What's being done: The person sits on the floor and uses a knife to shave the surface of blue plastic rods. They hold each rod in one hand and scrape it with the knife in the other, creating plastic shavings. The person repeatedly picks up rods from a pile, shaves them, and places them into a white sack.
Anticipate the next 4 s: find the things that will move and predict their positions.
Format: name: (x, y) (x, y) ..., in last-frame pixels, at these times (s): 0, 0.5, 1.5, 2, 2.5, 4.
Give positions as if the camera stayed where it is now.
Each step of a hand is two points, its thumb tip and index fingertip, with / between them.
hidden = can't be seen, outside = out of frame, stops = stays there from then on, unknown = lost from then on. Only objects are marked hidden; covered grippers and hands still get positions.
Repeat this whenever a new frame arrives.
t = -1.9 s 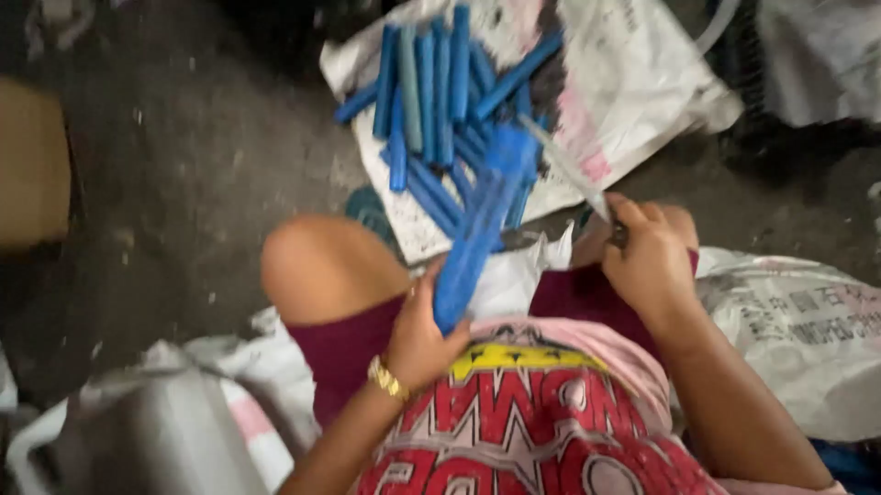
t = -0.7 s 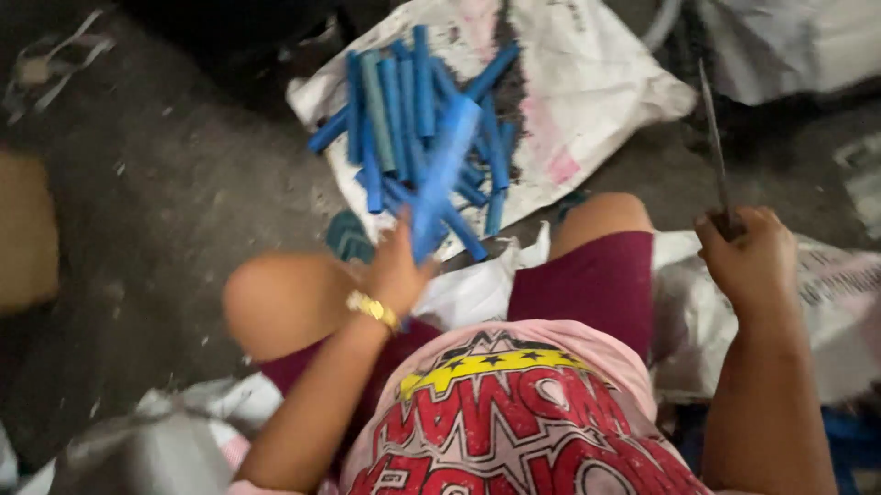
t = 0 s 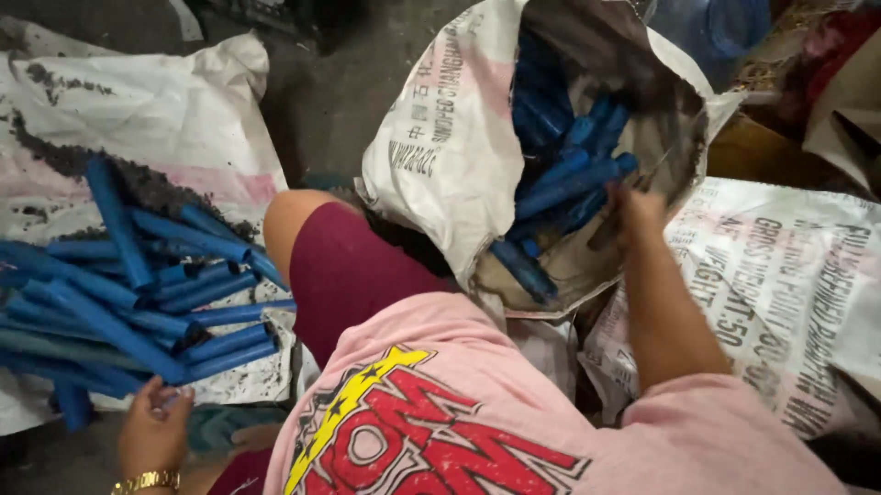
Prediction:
large knife with dark handle: (610, 220) (631, 207) (742, 136) (248, 229) (127, 250) (197, 392)
blue plastic pipe with black stains: hidden (577, 138) (540, 11) (97, 473) (212, 484) outside
left hand: (189, 392)/(162, 380) (222, 412)/(199, 403) (287, 359)/(266, 316) (153, 482)/(81, 472) outside/(218, 472) outside/(205, 480)
right hand: (609, 184)/(618, 192) (593, 144)/(598, 139) (740, 84)/(747, 61) (279, 273)/(283, 245) (191, 256)/(175, 234) (219, 333)/(195, 329)

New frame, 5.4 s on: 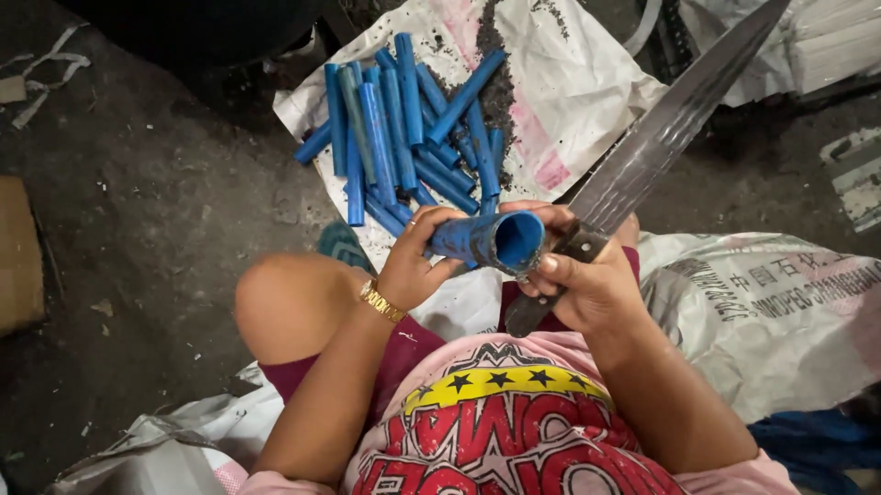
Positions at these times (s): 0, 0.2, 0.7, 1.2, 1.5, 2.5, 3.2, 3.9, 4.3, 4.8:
large knife with dark handle: (647, 158) (647, 151) (678, 156) (672, 158) (672, 157) (668, 160) (856, 379) outside (822, 434) outside
blue plastic pipe with black stains: (485, 239) (491, 235) (506, 224) (510, 226) (514, 230) (492, 268) outside (815, 448) hidden hidden
blue plastic pipe: hidden hidden hidden hidden hidden hidden hidden hidden (760, 399) outside
left hand: (464, 254)/(459, 217) (467, 256)/(462, 217) (474, 271)/(467, 227) (477, 278)/(469, 230) (481, 292)/(477, 240) (468, 281)/(491, 286) (425, 227)/(435, 217) (428, 240)/(426, 237) (441, 258)/(437, 247) (466, 264)/(472, 247)
right hand: (540, 265)/(536, 213) (542, 267)/(535, 202) (598, 208)/(584, 183) (594, 216)/(590, 184) (610, 197)/(590, 186) (559, 226)/(586, 212) outside (850, 462)/(869, 470) (765, 384)/(780, 411) outside

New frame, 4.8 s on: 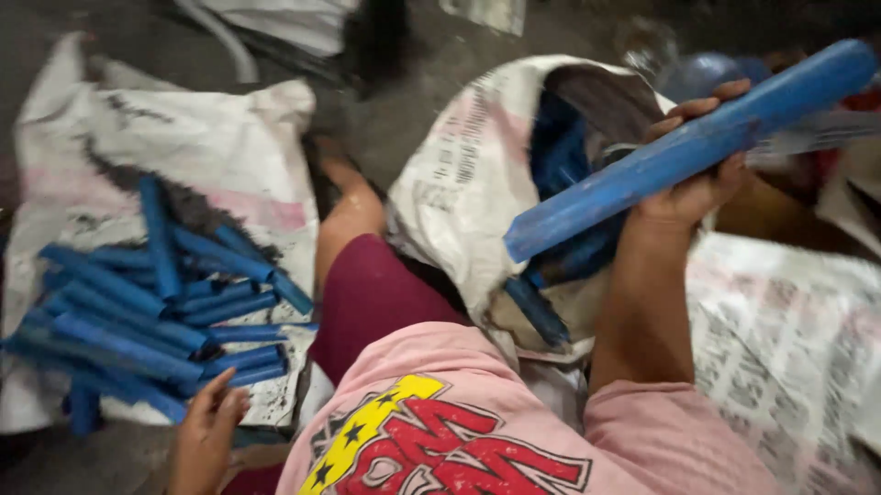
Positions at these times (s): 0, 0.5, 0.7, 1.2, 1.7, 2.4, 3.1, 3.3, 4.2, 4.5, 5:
large knife with dark handle: (791, 138) (407, 131) (393, 102) (798, 145) (677, 173) (602, 190) (339, 247) (205, 246) (170, 287) (255, 440) (205, 345)
blue plastic pipe: (688, 148) (382, 200) (332, 234) (693, 160) hidden hidden hidden hidden hidden hidden hidden
blue plastic pipe with black residue: hidden hidden hidden hidden hidden (581, 190) (306, 211) (215, 280) (181, 442) (168, 453) (175, 446)
left hand: (233, 396)/(232, 372) (268, 412)/(284, 379) (259, 421)/(274, 382) (201, 412)/(215, 396) (229, 404)/(233, 403) (240, 396)/(240, 395) (327, 388)/(310, 337) (305, 448)/(277, 401) outside/(222, 477) outside/(230, 484) outside/(221, 486)
right hand: (736, 161)/(750, 93) (416, 175)/(375, 117) (361, 221)/(314, 165) (687, 159)/(743, 158) (590, 216)/(592, 217) (560, 219)/(563, 214) (328, 239)/(289, 172) (191, 329)/(148, 274) (238, 296)/(237, 278) (286, 408)/(279, 394) (264, 350)/(261, 342)

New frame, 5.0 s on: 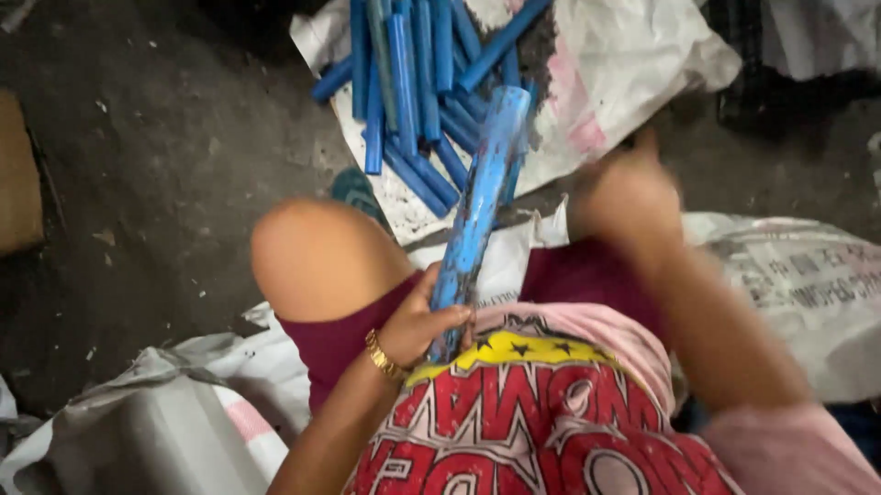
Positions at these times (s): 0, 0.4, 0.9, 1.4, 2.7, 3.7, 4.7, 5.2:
large knife with dark handle: (557, 186) (500, 263) (550, 176) (604, 94) (568, 133) (549, 187) (488, 290) (514, 253)
right hand: (585, 237)/(591, 231) (551, 289)/(548, 259) (574, 229)/(583, 212) (607, 220)/(605, 214) (598, 201)/(611, 179) (588, 239)/(589, 215) (533, 294)/(535, 266) (546, 276)/(555, 273)

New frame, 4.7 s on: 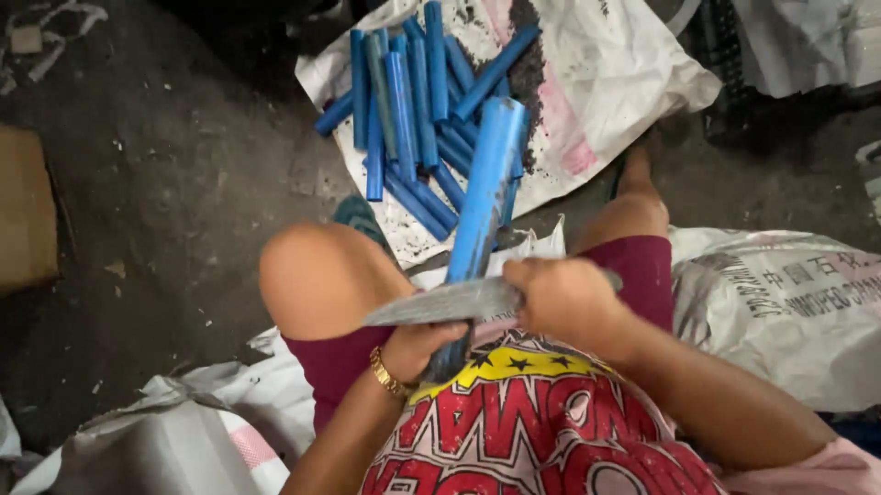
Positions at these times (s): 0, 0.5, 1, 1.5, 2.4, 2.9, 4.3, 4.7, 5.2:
large knife with dark handle: (482, 297) (505, 260) (542, 180) (561, 143) (571, 150) (541, 193) (552, 191) (544, 229) (486, 306)
left hand: (464, 318)/(468, 294) (466, 315)/(463, 287) (470, 330)/(459, 284) (472, 330)/(471, 295) (474, 329)/(461, 263) (466, 336)/(466, 297) (458, 321)/(471, 307) (458, 329)/(474, 312) (465, 335)/(474, 291)
right hand: (526, 300)/(526, 273) (536, 280)/(545, 278) (582, 235)/(584, 216) (590, 209)/(594, 185) (599, 207)/(609, 182) (577, 238)/(583, 219) (591, 240)/(595, 224) (584, 266)/(583, 246) (542, 310)/(538, 290)

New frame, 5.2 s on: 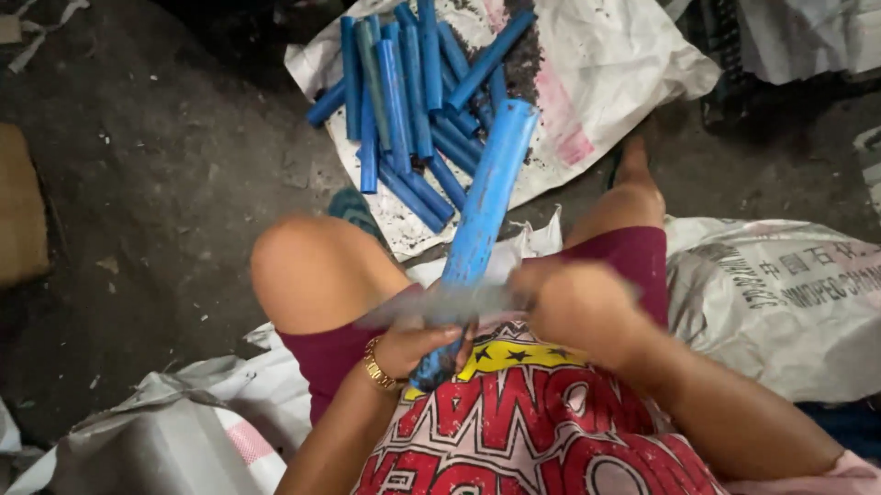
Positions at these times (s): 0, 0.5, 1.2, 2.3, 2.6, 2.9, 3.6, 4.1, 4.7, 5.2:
large knife with dark handle: (482, 300) (595, 142) (477, 289) (525, 179) (512, 192) (484, 241) (488, 203) (544, 137) (493, 217) (471, 264)
blue plastic pipe with black residue: (476, 241) (461, 211) (479, 233) (446, 246) (442, 268) (442, 273) (439, 278) (431, 284) (427, 263) (430, 277)
left hand: (460, 329)/(469, 285) (466, 304)/(453, 260) (449, 307)/(468, 323) (463, 276)/(435, 220) (457, 298)/(443, 248) (459, 300)/(445, 254) (460, 296)/(441, 268) (445, 306)/(428, 264) (443, 290)/(439, 279) (451, 290)/(435, 267)
right hand: (538, 303)/(534, 282) (619, 205)/(642, 158) (520, 278)/(521, 260) (547, 228)/(552, 197) (544, 240)/(545, 220) (514, 276)/(509, 257) (516, 242)/(522, 220) (562, 188)/(573, 169) (528, 239)/(529, 217) (520, 272)/(520, 254)

